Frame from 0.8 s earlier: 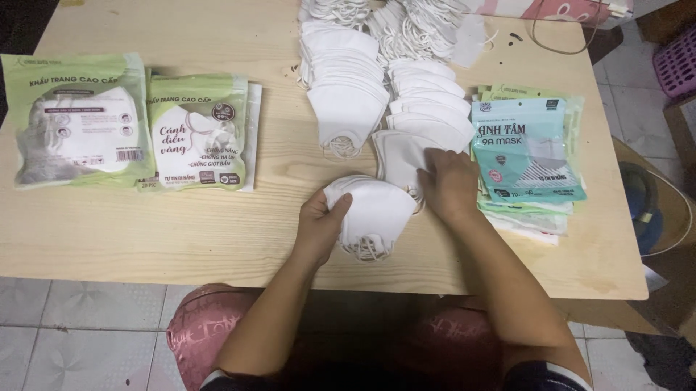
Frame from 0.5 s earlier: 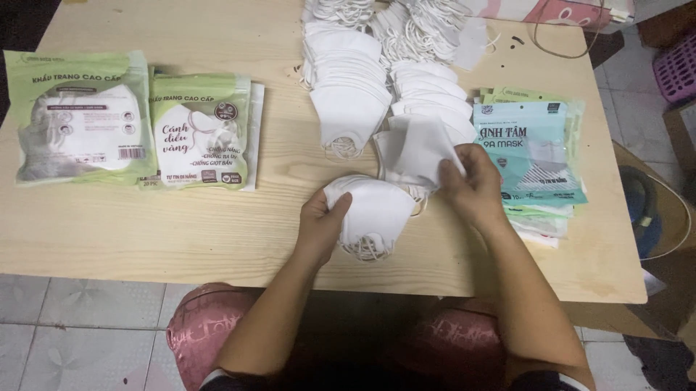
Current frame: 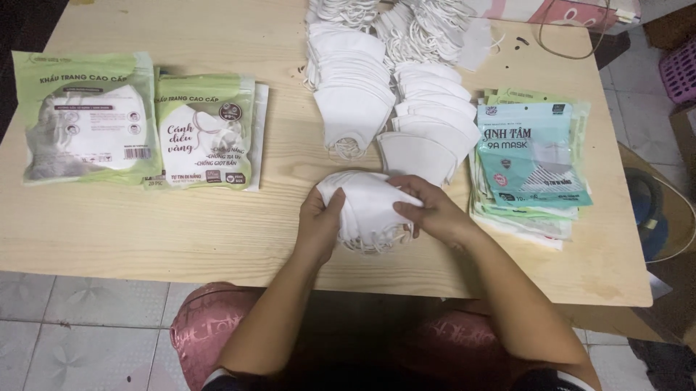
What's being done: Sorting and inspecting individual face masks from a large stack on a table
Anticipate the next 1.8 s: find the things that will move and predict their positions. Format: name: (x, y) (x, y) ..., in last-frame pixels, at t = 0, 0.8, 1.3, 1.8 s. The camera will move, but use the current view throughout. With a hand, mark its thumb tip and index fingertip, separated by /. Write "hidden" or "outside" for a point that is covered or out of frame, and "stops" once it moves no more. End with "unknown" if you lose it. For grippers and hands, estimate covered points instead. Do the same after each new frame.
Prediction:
white folded face mask: (419, 156) (418, 159) (427, 155) (379, 212)
left hand: (338, 188)/(340, 181) (347, 192)/(346, 180) (349, 192)/(347, 180) (360, 192)/(355, 182)
right hand: (393, 205)/(388, 181) (428, 174)/(441, 145) (463, 152)/(462, 147) (408, 190)/(406, 187)

